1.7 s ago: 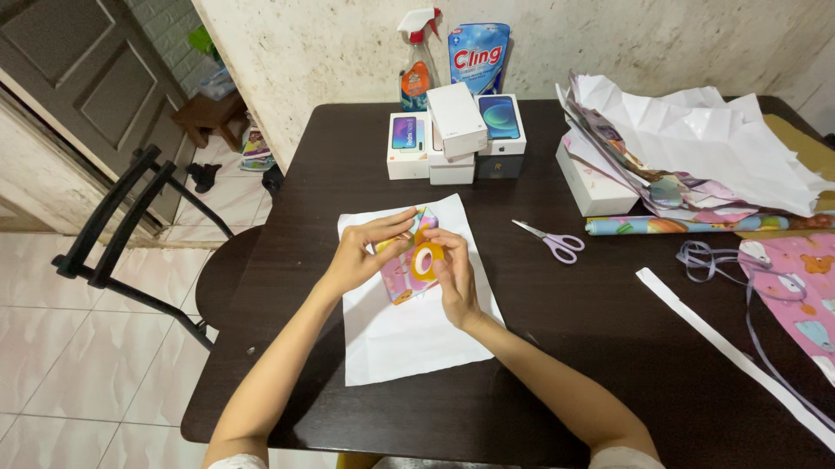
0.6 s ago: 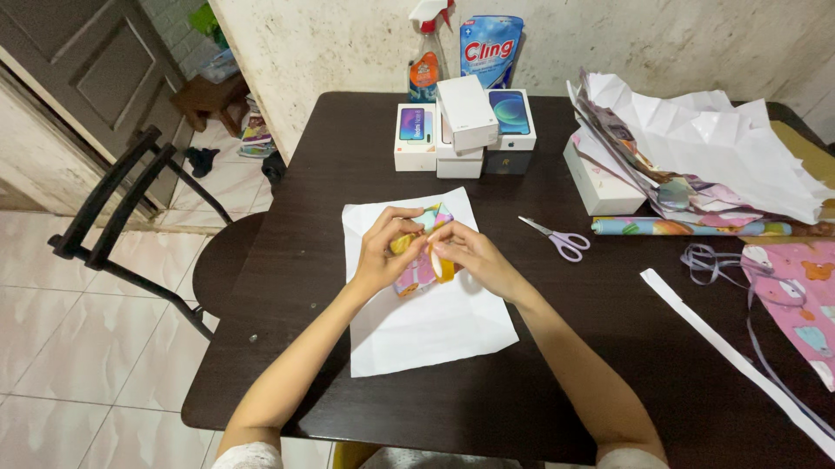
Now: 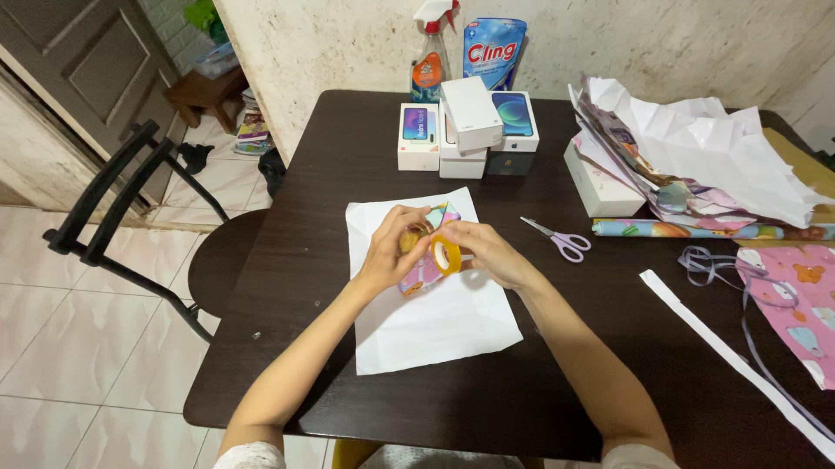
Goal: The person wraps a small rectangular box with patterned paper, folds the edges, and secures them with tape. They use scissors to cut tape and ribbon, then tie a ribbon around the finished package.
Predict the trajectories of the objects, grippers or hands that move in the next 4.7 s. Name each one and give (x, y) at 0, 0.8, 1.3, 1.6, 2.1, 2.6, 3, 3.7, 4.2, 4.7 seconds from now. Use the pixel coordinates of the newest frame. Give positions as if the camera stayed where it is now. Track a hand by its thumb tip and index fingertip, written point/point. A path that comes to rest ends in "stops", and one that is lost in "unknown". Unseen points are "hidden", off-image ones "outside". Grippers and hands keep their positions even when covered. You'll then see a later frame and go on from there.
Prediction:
yellow tape roll: (445, 255) (449, 256) (447, 254) (447, 255) (444, 259) (432, 265) (438, 271) (438, 263) (451, 256) (437, 265)
left hand: (429, 240)/(425, 221) (424, 243)/(425, 228) (420, 244)/(430, 221) (420, 246)/(434, 227) (419, 239)/(431, 223) (413, 234)/(421, 216) (423, 236)/(426, 218) (418, 233)/(412, 232) (417, 233)/(412, 233) (418, 234)/(418, 228)
right hand: (448, 228)/(434, 241) (453, 228)/(435, 241) (452, 227)/(436, 241) (452, 226)/(437, 242) (443, 246)/(432, 246) (428, 254)/(422, 254) (428, 259)/(429, 257) (434, 246)/(428, 244) (449, 230)/(437, 229) (439, 244)/(430, 238)

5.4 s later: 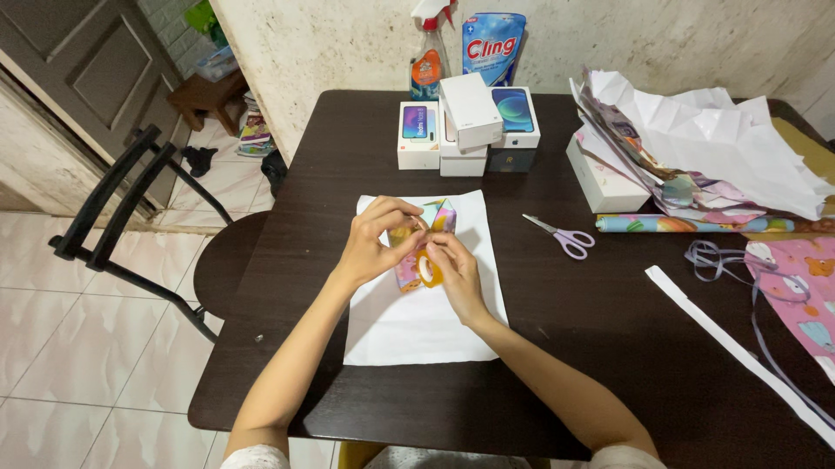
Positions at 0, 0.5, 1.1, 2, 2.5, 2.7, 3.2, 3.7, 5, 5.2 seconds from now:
yellow tape roll: (429, 268) (430, 267) (429, 269) (427, 272) (430, 272) (431, 273) (427, 276) (425, 277) (405, 277) (403, 282)
left hand: (420, 234)/(414, 227) (415, 229)/(414, 225) (419, 246)/(421, 231) (418, 226)/(417, 222) (411, 230)/(425, 218) (414, 232)/(423, 218) (425, 235)/(425, 224) (428, 240)/(415, 211) (416, 263)/(411, 248) (409, 260)/(416, 256)
right hand: (431, 247)/(422, 242) (432, 250)/(425, 242) (436, 248)/(423, 244) (429, 255)/(422, 244) (435, 258)/(427, 254) (433, 258)/(427, 255) (426, 260)/(423, 260) (426, 258)/(421, 260) (424, 249)/(405, 222) (430, 245)/(412, 220)

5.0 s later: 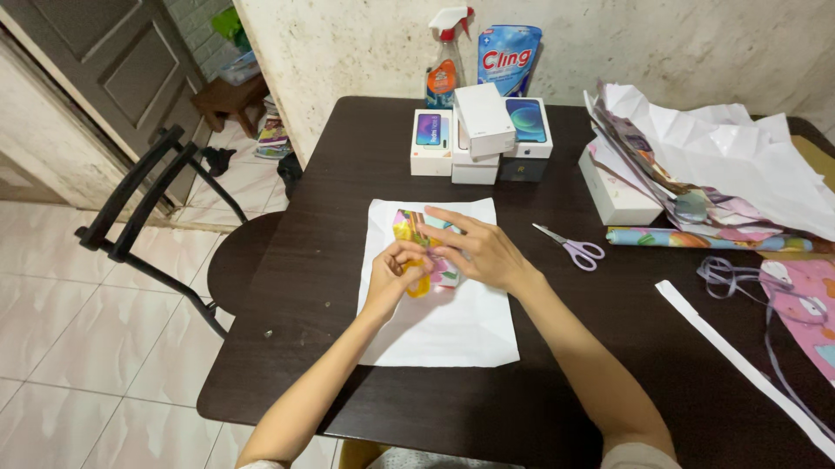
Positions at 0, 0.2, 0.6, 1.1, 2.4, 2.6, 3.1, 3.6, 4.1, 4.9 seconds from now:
yellow tape roll: (416, 280) (414, 284) (417, 280) (417, 271) (416, 273) (415, 275) (412, 277) (412, 276) (390, 285) (348, 280)
lilac-handled scissors: (571, 246) (571, 246) (571, 246) (571, 246) (499, 266) (482, 267) (463, 257) (462, 255) (515, 260) (555, 269)
left hand: (427, 267)/(423, 252) (420, 264)/(428, 259) (423, 261)/(433, 257) (420, 250)/(431, 247) (422, 252)/(434, 253) (421, 253)/(433, 253) (420, 254)/(432, 255) (419, 255)/(432, 256) (400, 280)/(408, 277) (341, 267)/(341, 262)
right hand: (436, 253)/(418, 226) (442, 249)/(425, 224) (447, 251)/(420, 238) (438, 258)/(419, 241) (512, 289)/(526, 273) (502, 300)/(519, 278) (489, 270)/(504, 272) (481, 272)/(499, 272) (525, 291)/(547, 271) (426, 251)/(437, 192)

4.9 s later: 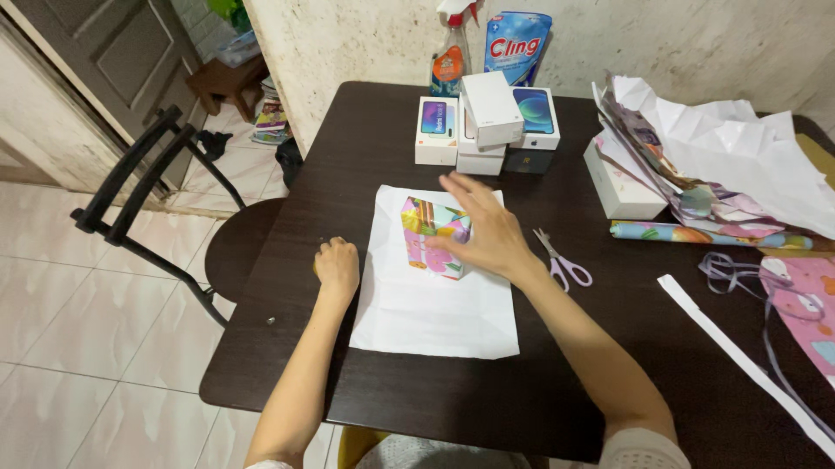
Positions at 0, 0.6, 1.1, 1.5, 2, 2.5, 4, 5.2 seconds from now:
box wrapped in pink patterned paper: (434, 238) (448, 202) (419, 222) (422, 251) (446, 259) (463, 262) stops
yellow tape roll: (355, 272) (328, 268) stops
left hand: (342, 258)/(342, 253) (403, 240)/(372, 219) (387, 232)/(380, 211) (396, 246)/(396, 226) (428, 237)/(435, 231) (427, 251)/(438, 220) (451, 231)/(447, 212) (455, 240)/(449, 224)
right hand: (435, 243)/(447, 184) (493, 198)/(489, 193) (464, 230)/(465, 213) (450, 250)/(453, 207) (454, 261)/(449, 230) (473, 225)/(480, 241) (466, 231)/(472, 211) (468, 252)/(464, 241)

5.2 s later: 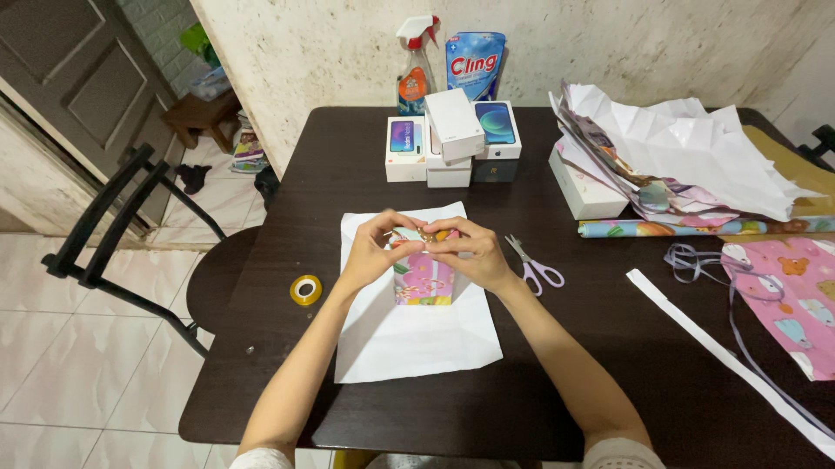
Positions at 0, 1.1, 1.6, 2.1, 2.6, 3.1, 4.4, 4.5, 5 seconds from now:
yellow tape roll: (305, 289) (305, 289) (307, 275) (393, 285) (410, 284) (409, 290) (414, 290) (414, 290) (419, 280)
left hand: (419, 247)/(412, 233) (331, 287)/(291, 275) (321, 279)/(310, 271) (401, 283)/(404, 265) (411, 279)/(416, 260) (404, 280)/(412, 266) (406, 283)/(398, 276) (409, 283)/(399, 276) (424, 297)/(406, 279)
right hand: (432, 257)/(426, 247) (422, 253)/(421, 239) (421, 256)/(422, 242) (424, 257)/(422, 244) (426, 265)/(423, 241) (425, 272)/(417, 261) stops

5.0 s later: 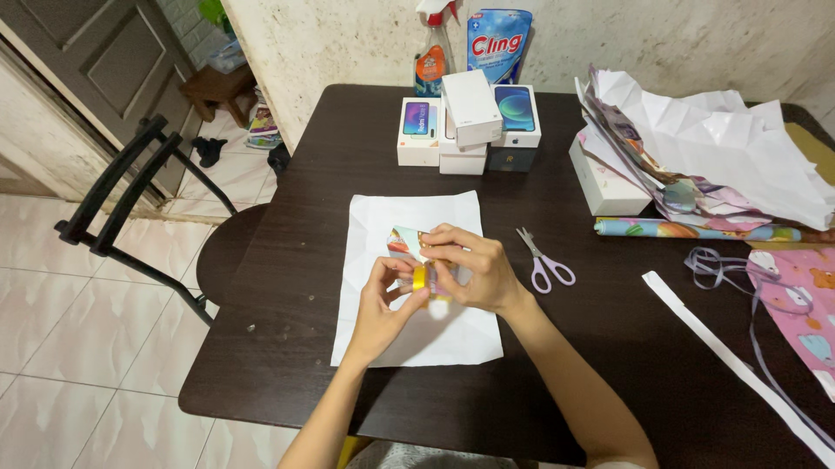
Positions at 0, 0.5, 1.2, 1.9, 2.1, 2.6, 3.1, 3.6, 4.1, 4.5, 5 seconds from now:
lilac-handled scissors: (543, 261) (543, 261) (543, 261) (543, 261) (543, 261) (543, 261) (543, 261) (539, 261) (545, 270) (489, 273) (474, 282)
left hand: (428, 293)/(410, 274) (428, 292)/(427, 267) (428, 292)/(428, 271) (426, 288)/(427, 263) (425, 287)/(426, 263) (423, 284)/(424, 263) (415, 275)/(422, 263) (419, 278)/(427, 265) (418, 277)/(424, 262) (421, 278)/(425, 261) (418, 278)/(422, 267)
right hand: (439, 263)/(424, 250) (439, 256)/(424, 237) (441, 263)/(412, 253) (439, 264)/(418, 240) (419, 251)/(419, 220) (415, 258)/(415, 228) (414, 254)/(417, 229) (546, 269)/(557, 251) (545, 291)/(563, 281) (505, 303)/(524, 278) (497, 297)/(504, 284)

